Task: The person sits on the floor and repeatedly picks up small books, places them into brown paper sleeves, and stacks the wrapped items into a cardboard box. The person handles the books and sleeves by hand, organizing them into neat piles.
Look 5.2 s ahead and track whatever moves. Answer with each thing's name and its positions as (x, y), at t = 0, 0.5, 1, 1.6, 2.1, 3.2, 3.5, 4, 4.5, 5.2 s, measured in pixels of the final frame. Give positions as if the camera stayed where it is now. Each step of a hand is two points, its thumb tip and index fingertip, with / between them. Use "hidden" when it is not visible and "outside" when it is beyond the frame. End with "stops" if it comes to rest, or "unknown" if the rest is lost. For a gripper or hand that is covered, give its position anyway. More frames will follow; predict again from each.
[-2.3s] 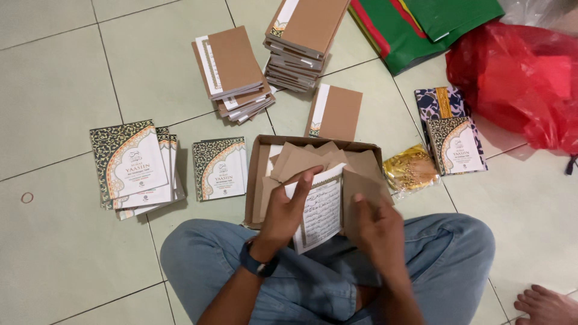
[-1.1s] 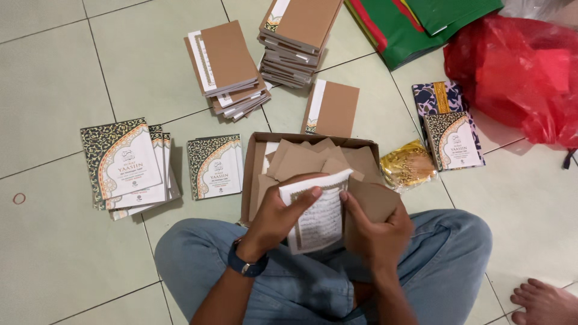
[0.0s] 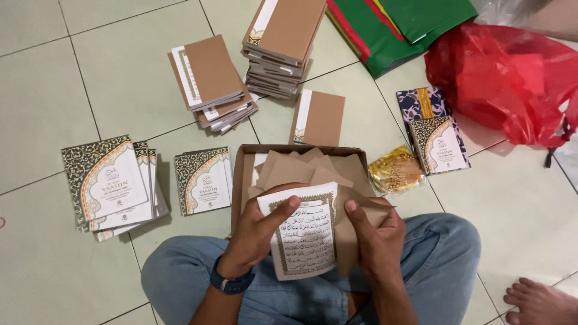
Yaasiin booklet: (303, 232) (301, 232) (293, 219) (282, 208) (307, 226) (310, 231) (309, 231) (284, 209) (259, 177) (198, 185)
brown paper sheet: (359, 226) (358, 222) (375, 209) (348, 198) (351, 182) stops
left hand: (297, 199)/(308, 189) (295, 197)/(303, 185) (277, 195)/(285, 172) (256, 187)/(263, 168) (304, 208)/(315, 191) (305, 210)/(314, 188) (296, 205)/(308, 184) (253, 181)/(226, 157) (237, 181)/(232, 156) (277, 195)/(271, 173)
right hand: (351, 203)/(361, 205) (351, 202)/(356, 203) (376, 182)/(385, 188) (329, 194)/(363, 182) (335, 205)/(341, 193) (351, 201)/(339, 189) (345, 201)/(337, 198) (310, 226)/(306, 212) (274, 224)/(285, 200) (256, 192)/(266, 172)

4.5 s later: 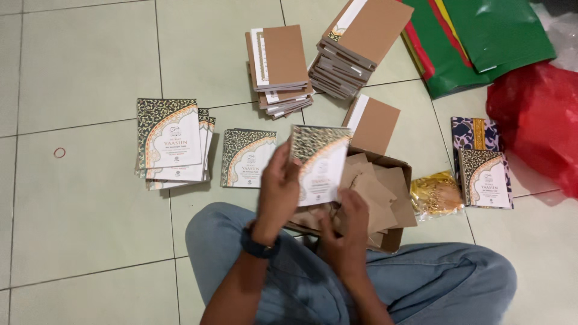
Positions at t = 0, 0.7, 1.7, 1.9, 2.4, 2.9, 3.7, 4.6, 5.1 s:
Yaasiin booklet: (317, 165) (248, 160) stops
Yaasiin booklet: (371, 124) (371, 124) (403, 119) (411, 120) (351, 186) (346, 195) (349, 196) (349, 190) (332, 185)
brown paper sheet: hidden hidden hidden hidden hidden (394, 201) (413, 206) (425, 201) (412, 197)
left hand: (299, 163)/(297, 139) (343, 184)/(345, 161) (344, 181)/(347, 168) (347, 176)/(344, 164) (347, 175)/(344, 200) (345, 166)/(351, 178) (334, 171)/(345, 177) (330, 173)/(344, 171) (303, 174)/(312, 161)
right hand: (321, 213)/(338, 192) (300, 180)/(312, 164) (414, 129)/(425, 124) (425, 133)/(435, 130) (355, 197)/(363, 172) (387, 188)/(388, 193) (404, 184)/(402, 196) (419, 179)/(415, 192) (412, 177)/(408, 183)

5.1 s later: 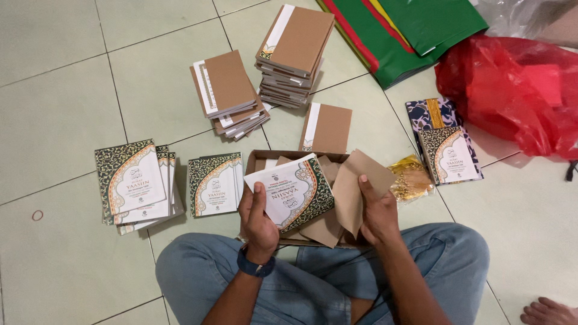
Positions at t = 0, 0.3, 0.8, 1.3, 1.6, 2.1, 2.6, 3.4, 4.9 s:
Yaasiin booklet: (291, 193) (267, 191) (306, 205) (336, 199) (323, 205) (311, 202) (312, 201) (314, 202) (318, 199)
brown paper sheet: (359, 190) (371, 186) (360, 187) (360, 187) (360, 187) hidden hidden hidden hidden
brown paper sheet: hidden hidden hidden (343, 196) (338, 198) (356, 201) (359, 201) (360, 201) (365, 200)
left hand: (257, 189)/(265, 174) (218, 188)/(227, 168) (285, 188)/(297, 190) (300, 182)/(320, 185) (310, 194)/(323, 206) (290, 183)/(302, 180) (285, 181)/(299, 198) (286, 180)/(303, 197) (289, 183)/(305, 194)
right hand: (363, 169)/(362, 176) (381, 173)/(378, 180) (318, 214)/(318, 194) (345, 188)/(361, 163) (315, 207)/(337, 170) (347, 193)/(353, 191) (353, 183)/(355, 185) (357, 185)/(358, 180) (362, 182)/(362, 181)

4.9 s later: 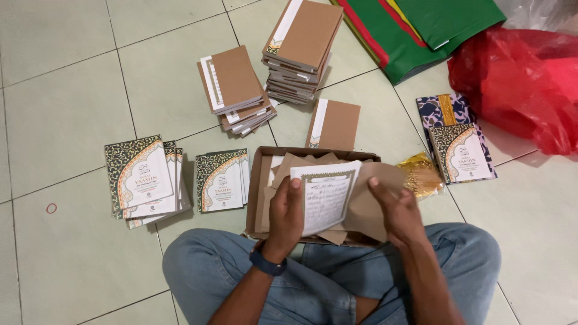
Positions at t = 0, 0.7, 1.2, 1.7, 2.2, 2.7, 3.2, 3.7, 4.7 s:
Yaasiin booklet: (323, 197) (333, 206) (336, 207) (338, 211) (334, 214) (324, 202) (328, 206) (324, 204) (303, 184)
brown paper sheet: (372, 199) (367, 202) (368, 190) (368, 193) (366, 192) (373, 172) (372, 171) (381, 164) (354, 181)
left hand: (294, 181)/(310, 192) (329, 203)/(329, 204) (333, 203)/(338, 203) (332, 205)/(335, 207) (330, 205)/(333, 210) (308, 182)/(317, 188) (314, 190)/(320, 196) (293, 179)/(306, 182) (304, 182)/(307, 187)
right hand: (369, 180)/(369, 179) (352, 192)/(350, 191) (372, 183)/(370, 178) (366, 198)/(367, 206) (365, 194)/(365, 198) (365, 205)/(369, 190) (372, 182)/(372, 191) (362, 186)/(374, 191) (306, 230)/(297, 214)

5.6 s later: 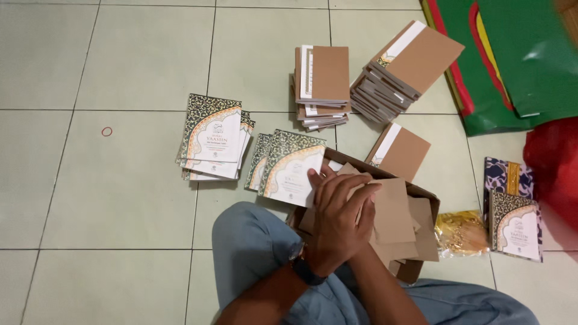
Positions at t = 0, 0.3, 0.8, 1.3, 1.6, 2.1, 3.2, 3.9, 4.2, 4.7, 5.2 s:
Yaasiin booklet: (293, 168) (272, 165) stops
Yaasiin booklet: (399, 152) (399, 152) (399, 152) (398, 153) (408, 150) (393, 222) (380, 223) (374, 224) (368, 215) (347, 202) (375, 229)
brown paper sheet: hidden hidden hidden hidden hidden hidden (427, 247) (444, 250) (439, 245) (440, 245) (454, 229)
left hand: (373, 195)/(383, 184) (371, 200)/(382, 189) (368, 196)/(378, 187) (374, 204)/(383, 197) (375, 205)/(384, 198) (378, 193)/(386, 187) (376, 191)/(378, 209) (361, 186)/(369, 200) (347, 183)/(361, 187) (315, 170)/(327, 157) (351, 201)/(362, 206)
right hand: (313, 180)/(317, 168) (290, 171)/(303, 157) (383, 160)/(427, 152) (397, 168)/(420, 171) (410, 163)/(429, 160) (409, 232)/(424, 207) (430, 223)/(424, 228) (443, 223)/(432, 224) (444, 224)/(435, 224) (453, 227)/(449, 233) (396, 245)/(407, 226)

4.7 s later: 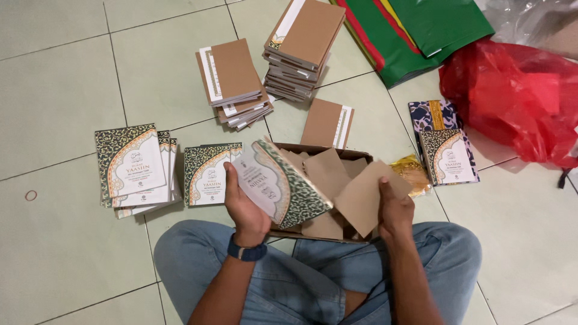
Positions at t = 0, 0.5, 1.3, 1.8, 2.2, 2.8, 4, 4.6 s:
Yaasiin booklet: (278, 184) (316, 201) (328, 207) (311, 202) (311, 200) (311, 201) (283, 179) (310, 177)
brown paper sheet: (370, 196) (360, 179) (360, 179) hidden hidden hidden hidden hidden
brown paper sheet: hidden hidden (343, 200) (356, 204) (360, 202) (361, 204) (343, 204) (335, 195)
left hand: (228, 165)/(242, 149) (287, 181)/(301, 183) (317, 189)/(325, 182) (310, 181)/(303, 170) (310, 178)/(307, 172) (307, 177)/(305, 171) (266, 156)/(251, 142) (290, 167)/(265, 155)
right hand: (382, 176)/(383, 182) (329, 210)/(331, 189) (320, 200)/(347, 175) (357, 185)/(351, 190) (362, 183)/(355, 188) (362, 185)/(353, 188) (346, 186)/(348, 187) (331, 197)/(330, 186)

